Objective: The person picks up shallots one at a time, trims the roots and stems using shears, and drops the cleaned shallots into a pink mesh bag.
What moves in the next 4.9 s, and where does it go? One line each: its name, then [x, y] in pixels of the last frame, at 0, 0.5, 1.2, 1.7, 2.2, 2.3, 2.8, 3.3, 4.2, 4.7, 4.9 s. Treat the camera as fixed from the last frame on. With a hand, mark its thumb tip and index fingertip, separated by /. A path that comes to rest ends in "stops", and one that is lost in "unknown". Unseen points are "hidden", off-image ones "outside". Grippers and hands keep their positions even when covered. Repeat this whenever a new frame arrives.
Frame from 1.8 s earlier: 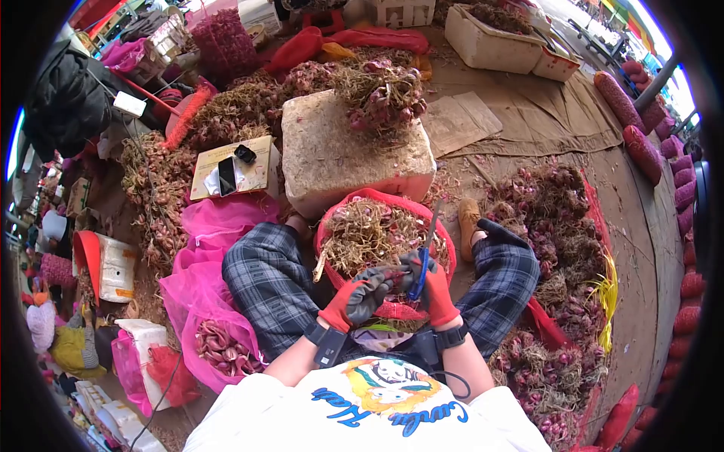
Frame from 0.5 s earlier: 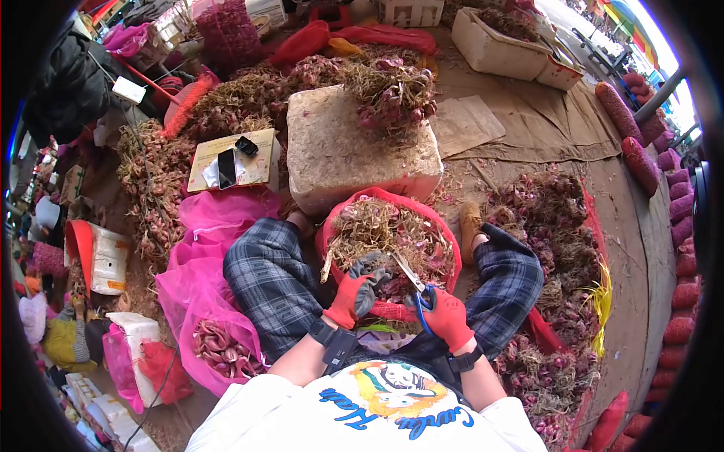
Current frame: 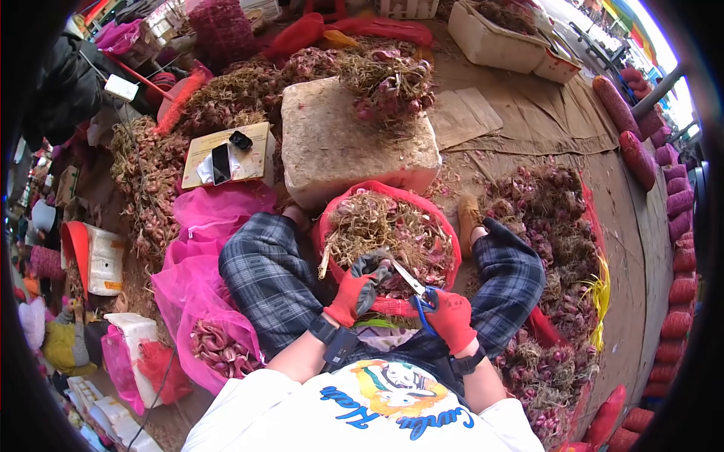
blue-handled shears: [417, 289] [422, 252] [425, 287] [423, 292] [425, 295] [425, 299] [417, 284] [433, 281] [439, 275] [399, 225] [400, 228]
slender purple shallot: [384, 266] [393, 275] [378, 264] [389, 269] [392, 269] [394, 271] [206, 356] hidden hidden hidden hidden
left hand: [380, 271]/[382, 253] [394, 288]/[393, 261] [367, 270]/[372, 258] [378, 275]/[384, 263] [383, 275]/[388, 261] [382, 280]/[388, 265] [209, 364]/[203, 353] [342, 245]/[336, 228] [350, 221]/[338, 201] [409, 284]/[400, 256] [384, 269]/[368, 243]
right hand: [416, 305]/[428, 297] [409, 272]/[404, 269] [418, 303]/[435, 293] [419, 310]/[434, 301] [422, 312]/[429, 305] [425, 314]/[428, 306] [418, 305]/[427, 291] [430, 300]/[441, 285] [436, 293]/[448, 285] [397, 247]/[400, 234] [396, 247]/[391, 237]

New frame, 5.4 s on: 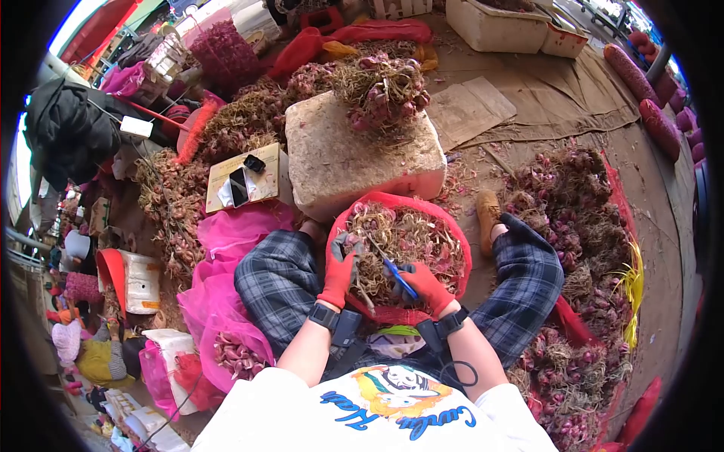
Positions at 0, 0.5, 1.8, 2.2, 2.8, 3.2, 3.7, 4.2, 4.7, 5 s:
blue-handled shears: [387, 262] [398, 261] [386, 266] [433, 252] [445, 255] [453, 252] [409, 255] [405, 263] [423, 301] [416, 304]
round purple shallot: hidden [358, 242] [336, 260] [407, 277] [407, 270] [370, 238] [395, 269] [393, 278] [383, 264] [382, 269]
left hand: [364, 251]/[350, 234] [354, 238]/[355, 230] [322, 245]/[344, 244] [398, 266]/[409, 262] [394, 259]/[404, 252] [369, 238]/[372, 231] [392, 272]/[401, 259] [390, 270]/[398, 270] [374, 264]/[376, 255] [375, 268]/[377, 258]
right hand: [394, 272]/[387, 272] [402, 268]/[402, 277] [389, 273]/[387, 289] [422, 274]/[423, 265] [427, 261]/[425, 259] [436, 253]/[438, 248] [403, 275]/[410, 259] [404, 281]/[406, 268] [419, 317]/[432, 312] [412, 321]/[424, 317]

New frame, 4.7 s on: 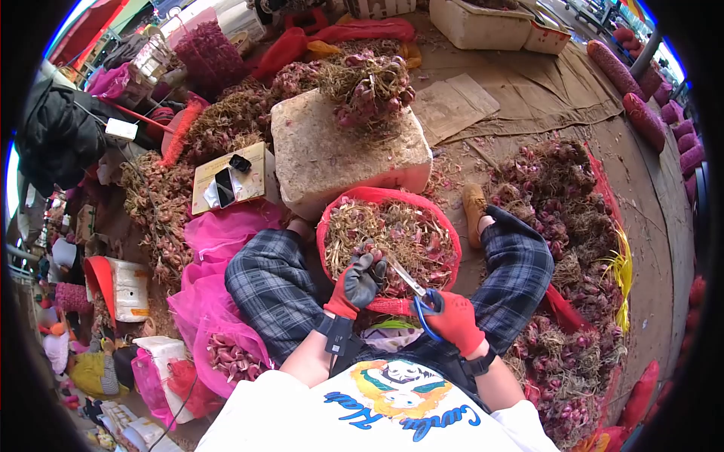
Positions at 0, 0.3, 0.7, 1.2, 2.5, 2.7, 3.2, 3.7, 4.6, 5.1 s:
blue-handled shears: [417, 290] [410, 294] [405, 295] [404, 289] [416, 244] [403, 243] [405, 259] [407, 249] [427, 239] [423, 243]
round purple shallot: [374, 257] [374, 262] [373, 269] [369, 267] [384, 271] [380, 273] [384, 268] [391, 267] [363, 259] [375, 269]
left hand: [366, 257]/[367, 248] [367, 261]/[368, 251] [365, 276]/[366, 265] [360, 267]/[365, 257] [382, 281]/[384, 259] [385, 286]/[385, 266] [384, 280]/[383, 264] [387, 277]/[387, 262] [349, 251]/[359, 250] [380, 275]/[382, 265]
right hand: [414, 307]/[427, 302] [408, 311]/[419, 308] [403, 313]/[421, 304] [401, 307]/[417, 300] [394, 265]/[396, 252] [390, 272]/[391, 260] [394, 273]/[395, 255] [397, 268]/[396, 263] [406, 260]/[411, 245] [400, 265]/[401, 254]

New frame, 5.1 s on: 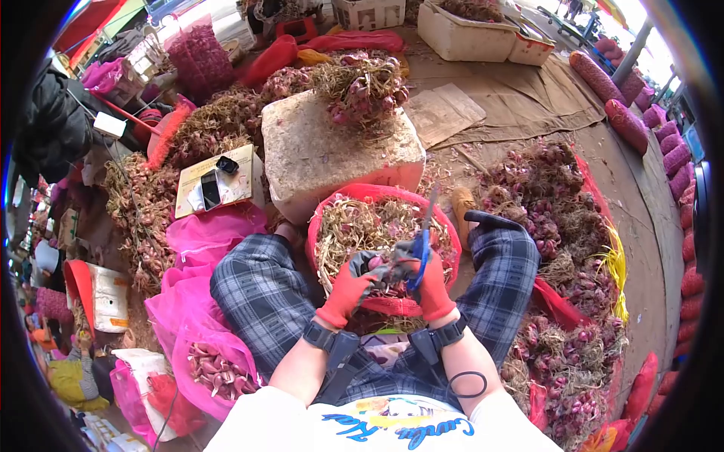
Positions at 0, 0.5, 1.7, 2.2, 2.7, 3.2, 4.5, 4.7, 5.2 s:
blue-handled shears: [425, 233] [412, 271] [402, 250] [409, 244] [460, 228] [448, 233] [460, 234] [425, 263] [409, 275]
round purple shallot: [376, 263] [348, 248] [379, 269] [384, 273] [377, 264] [372, 267] [376, 264] [358, 254] [369, 259]
left hand: [381, 269]/[382, 259] [350, 251]/[350, 236] [381, 281]/[387, 268] [385, 286]/[383, 263] [385, 271]/[386, 261] [364, 253]/[380, 259] [369, 251]/[383, 257] [349, 243]/[358, 248] [358, 246]/[369, 254]
right hand: [402, 257]/[402, 246] [409, 282]/[409, 285] [395, 265]/[392, 259] [400, 265]/[395, 257] [427, 246]/[423, 231] [431, 247]/[428, 241] [440, 236]/[436, 242] [416, 271]/[416, 275] [403, 282]/[407, 289]

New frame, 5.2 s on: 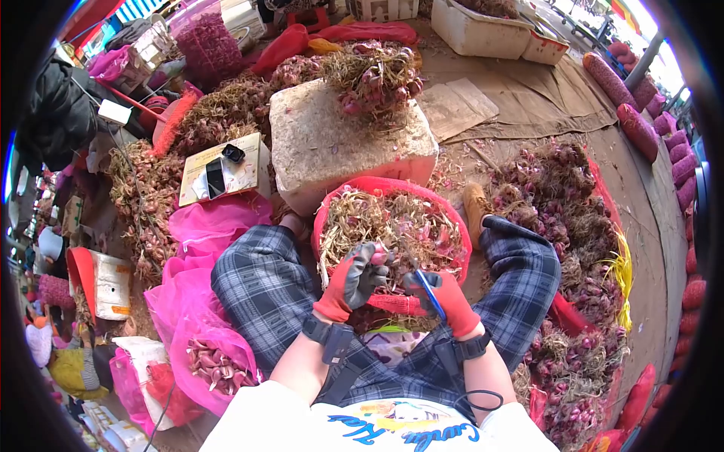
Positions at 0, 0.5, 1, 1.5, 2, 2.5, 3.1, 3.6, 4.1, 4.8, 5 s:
blue-handled shears: [419, 275] [426, 250] [442, 252] [414, 266] [420, 256] [429, 253] [427, 256] [438, 245] [417, 254] [396, 262] [428, 234]
round purple shallot: [378, 257] [395, 265] [392, 263] [401, 268] [398, 270] [400, 264] [402, 265] [395, 258] [408, 269] [369, 265] [382, 264]
left hand: [366, 243]/[377, 252] [390, 261]/[406, 273] [388, 259]/[399, 257] [398, 263]/[411, 272] [395, 274]/[399, 274] [397, 268]/[401, 257] [402, 270]/[406, 257] [383, 258]/[397, 246] [397, 268]/[414, 274] [355, 254]/[373, 256] [367, 258]/[382, 252]
right hand: [412, 281]/[416, 288] [410, 264]/[406, 265] [418, 266]/[420, 253] [406, 276]/[407, 262] [408, 279]/[407, 262] [410, 272]/[414, 258] [408, 273]/[413, 260] [424, 258]/[428, 248] [407, 270]/[410, 254] [398, 280]/[399, 266] [416, 257]/[417, 242]

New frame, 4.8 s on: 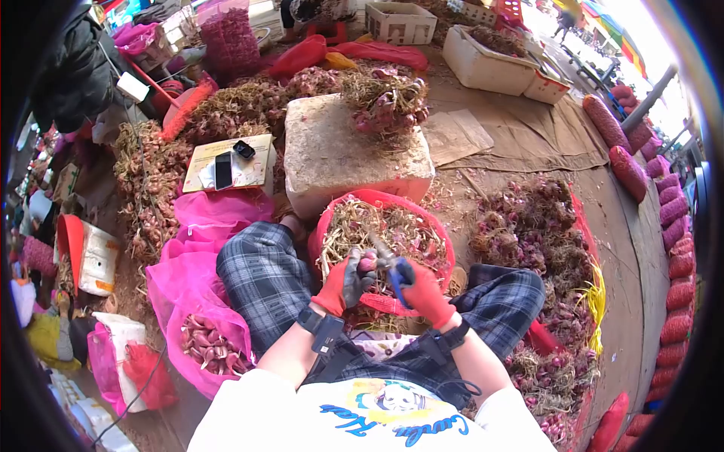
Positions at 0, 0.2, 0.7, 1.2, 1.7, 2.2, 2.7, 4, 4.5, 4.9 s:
blue-handled shears: [391, 263] [421, 242] [419, 243] [411, 256] [417, 243] [405, 303] [405, 317] [380, 268] [413, 283] [413, 287]
round purple shallot: [366, 264] [380, 263] [385, 261] [375, 217] [371, 219] [351, 275] [354, 283] [369, 275] [365, 271] [371, 273]
left hand: [356, 253]/[370, 257] [368, 256]/[380, 253] [372, 257]/[378, 249] [376, 222]/[375, 214] [364, 222]/[367, 213] [349, 284]/[348, 263] [351, 291]/[353, 272] [363, 258]/[381, 263] [353, 254]/[369, 268] [362, 252]/[378, 273]
right hand: [392, 279]/[394, 267] [409, 260]/[411, 248] [413, 259]/[416, 254] [416, 274]/[426, 257] [413, 258]/[416, 245] [410, 329]/[423, 315] [405, 344]/[422, 333] [385, 289]/[389, 276] [423, 300]/[434, 280] [423, 308]/[429, 291]

